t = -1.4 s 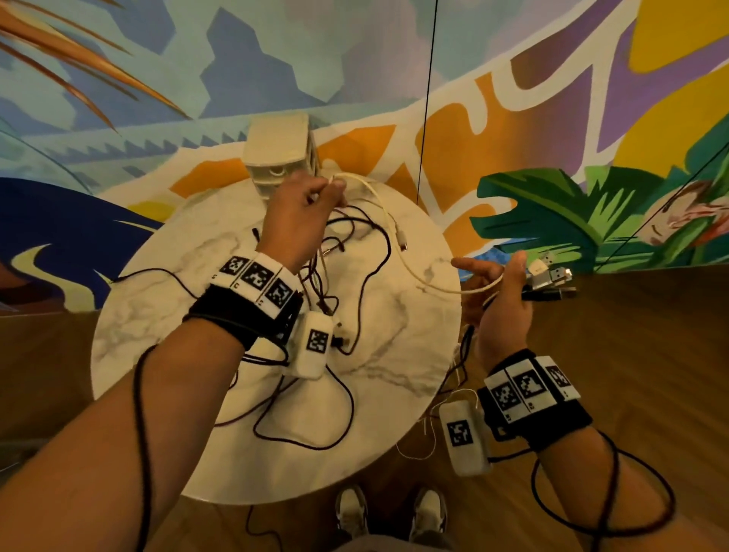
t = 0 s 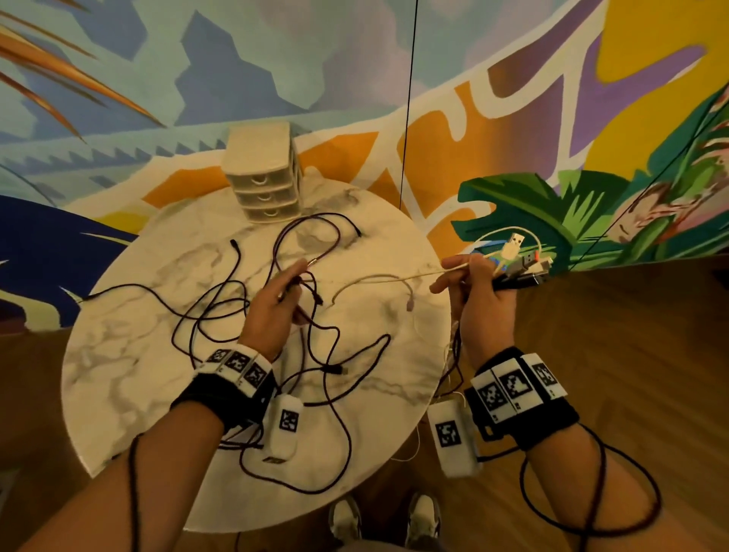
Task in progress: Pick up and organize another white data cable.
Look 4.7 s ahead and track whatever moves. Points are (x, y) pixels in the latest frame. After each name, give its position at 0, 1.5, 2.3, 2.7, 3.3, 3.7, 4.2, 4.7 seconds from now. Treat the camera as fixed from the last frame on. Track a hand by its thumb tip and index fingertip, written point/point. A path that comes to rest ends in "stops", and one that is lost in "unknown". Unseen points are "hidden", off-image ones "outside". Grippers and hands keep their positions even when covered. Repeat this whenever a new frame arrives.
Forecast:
bundle of black and white cables: (501, 281) (716, 361) outside (710, 259) (617, 236) (631, 228) (632, 237) (599, 282)
white data cable: (393, 278) (543, 398) hidden hidden hidden hidden hidden hidden
left hand: (297, 287)/(305, 260) (465, 369)/(461, 397) outside outside/(716, 278) outside/(708, 200) outside (648, 239)/(636, 262) (643, 276)/(585, 284)
right hand: (483, 255)/(448, 270) (686, 333)/(655, 376) outside (612, 320)/(626, 333) (581, 404)/(572, 408) (574, 382)/(575, 399) (631, 296)/(607, 274) (583, 239)/(535, 253)

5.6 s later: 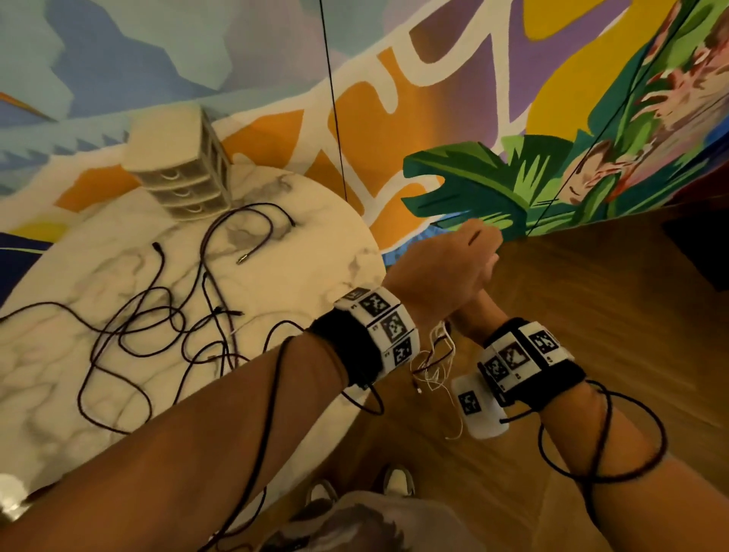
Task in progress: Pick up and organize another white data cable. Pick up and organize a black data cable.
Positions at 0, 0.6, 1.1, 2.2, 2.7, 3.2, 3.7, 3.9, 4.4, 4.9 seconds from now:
bundle of black and white cables: (439, 341) (422, 325) (357, 331) (316, 322) (384, 256) (320, 314) (318, 292) (317, 295) (367, 284) (402, 278)
long black data cable: (154, 324) (295, 337) (298, 345) (261, 309) (332, 321) (292, 313) (308, 394) (301, 396) (332, 419) (307, 474)
left hand: (493, 253)/(480, 252) (279, 344)/(284, 317) (299, 327)/(310, 322) (258, 248)/(273, 255) (304, 376)/(311, 382) (263, 229)/(286, 236) (305, 264)/(306, 292) (308, 269)/(300, 297) (271, 368)/(294, 357) (298, 448)/(307, 438)
right hand: (428, 289)/(425, 300) (395, 309)/(376, 346) (327, 314)/(308, 355) (280, 329)/(286, 355) (369, 236)/(346, 258) (290, 316)/(294, 359) (294, 292)/(285, 330) (290, 304)/(287, 329) (339, 276)/(312, 287) (379, 256)/(350, 282)

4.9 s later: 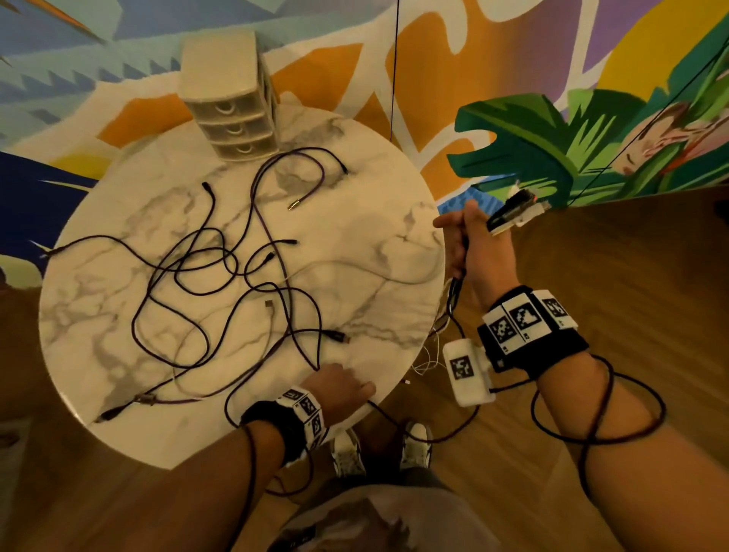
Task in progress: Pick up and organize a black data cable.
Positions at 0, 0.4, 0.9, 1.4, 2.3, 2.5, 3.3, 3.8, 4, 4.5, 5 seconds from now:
bundle of black and white cables: (496, 225) (426, 305) (446, 278) (441, 260) (458, 240) (442, 234) (486, 209) (394, 218) (433, 203) (511, 204) (707, 228)
long black data cable: (382, 412) (396, 325) (391, 288) (384, 240) (299, 106) (367, 210) (330, 207) (348, 222) (332, 215) (326, 202) (514, 304)
left hand: (356, 390)/(363, 382) (402, 334)/(390, 325) (387, 302)/(395, 269) (351, 241)/(346, 244) (213, 169)/(236, 197) (352, 219)/(339, 218) (233, 226)/(238, 250) (343, 214)/(349, 222) (311, 222)/(316, 236) (194, 157)/(207, 185) (423, 390)/(412, 399)
right hand: (472, 201)/(437, 227) (395, 299)/(407, 346) (409, 261)/(382, 276) (399, 237)/(364, 244) (432, 225)/(406, 255) (410, 217)/(373, 241) (481, 168)/(429, 189) (349, 200)/(317, 216) (400, 165)/(356, 210) (504, 154)/(460, 207) (704, 176)/(634, 229)

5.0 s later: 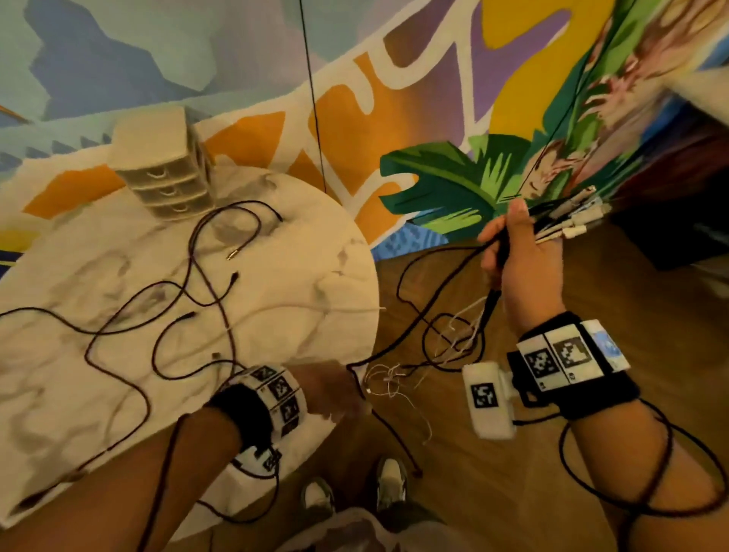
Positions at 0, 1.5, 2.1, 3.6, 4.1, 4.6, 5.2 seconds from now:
bundle of black and white cables: (530, 233) (594, 238) (512, 218) (483, 237) (472, 238) (427, 346) (395, 320)
black USB data cable: (171, 373) (171, 373) (171, 373) (171, 373) (171, 373) (171, 373) (252, 372)
left hand: (365, 408)/(355, 418) (613, 235)/(600, 252) (563, 192)/(532, 204) (481, 262)/(477, 257) (501, 215)/(487, 192) (460, 260)/(447, 256) (254, 373)/(255, 354)
right hand: (522, 197)/(482, 240) (569, 239)/(552, 256) (485, 295)/(479, 318) (453, 218)/(433, 234) (422, 248)/(427, 258) (415, 299)/(410, 278) (365, 317)/(374, 351)

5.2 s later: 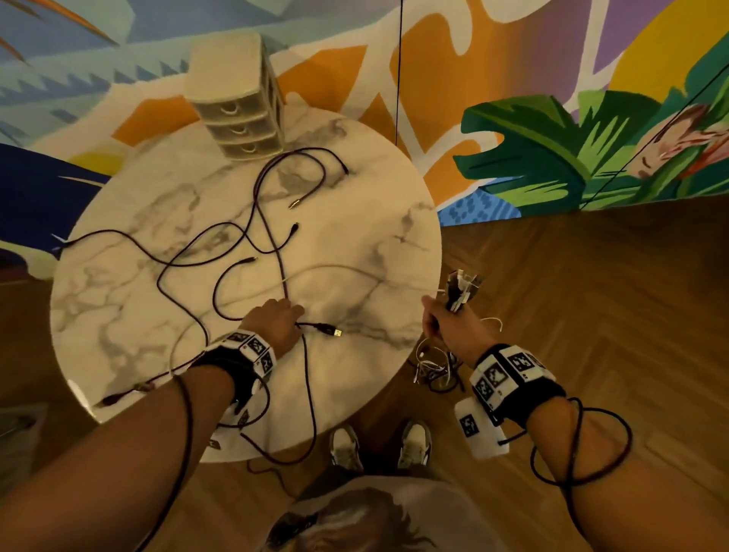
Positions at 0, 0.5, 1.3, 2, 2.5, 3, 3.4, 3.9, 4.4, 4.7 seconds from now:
bundle of black and white cables: (456, 302) (413, 291) (417, 248) (454, 236) (413, 256) (423, 254) (425, 244) (457, 226) (516, 226) (432, 246)
black USB data cable: (298, 328) (317, 295) (320, 296) (307, 301) (305, 283) (289, 292) (293, 303) (316, 281) (331, 210) (296, 248)
left hand: (299, 327)/(302, 307) (340, 277)/(334, 281) (352, 338)/(337, 331) (275, 270)/(266, 278) (390, 219)/(387, 216) (409, 234)/(412, 222) (373, 233)/(375, 194) (385, 304)/(381, 270) (301, 222)/(296, 232) (370, 258)/(385, 229)
right hand: (422, 292)/(427, 331) (383, 278)/(361, 299) (386, 234)/(373, 250) (428, 214)/(417, 233) (371, 243)/(368, 257) (372, 250)/(362, 265) (386, 220)/(371, 274) (422, 197)/(427, 254) (479, 190)/(465, 246) (392, 232)/(401, 280)

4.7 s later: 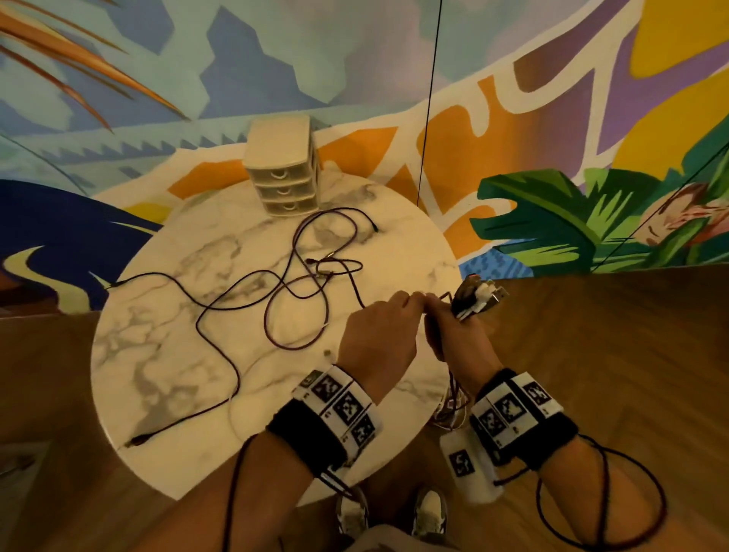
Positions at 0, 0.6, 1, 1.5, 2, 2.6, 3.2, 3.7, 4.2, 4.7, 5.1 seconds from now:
bundle of black and white cables: (465, 305) (539, 297) (634, 309) outside (699, 308) (596, 247) (708, 269) (647, 260) (644, 284) (680, 301) (672, 217)
black USB data cable: (370, 305) (399, 284) (476, 198) (554, 358) hidden hidden hidden hidden hidden hidden hidden
left hand: (407, 313)/(420, 288) (297, 270)/(293, 284) (419, 252)/(436, 284) (503, 425)/(481, 414) (728, 301)/(728, 328) outside/(663, 208) outside/(705, 254) (648, 224)/(626, 237) (696, 276)/(662, 318) (720, 281)/(699, 304) outside
right hand: (427, 291)/(437, 335) (511, 273)/(475, 287) (632, 275)/(575, 279) outside/(691, 354) (708, 285)/(636, 291) (601, 383)/(614, 408) (678, 288)/(668, 317) (661, 298)/(683, 318) (642, 315)/(661, 335) (629, 308)/(652, 330) (597, 394)/(600, 415)

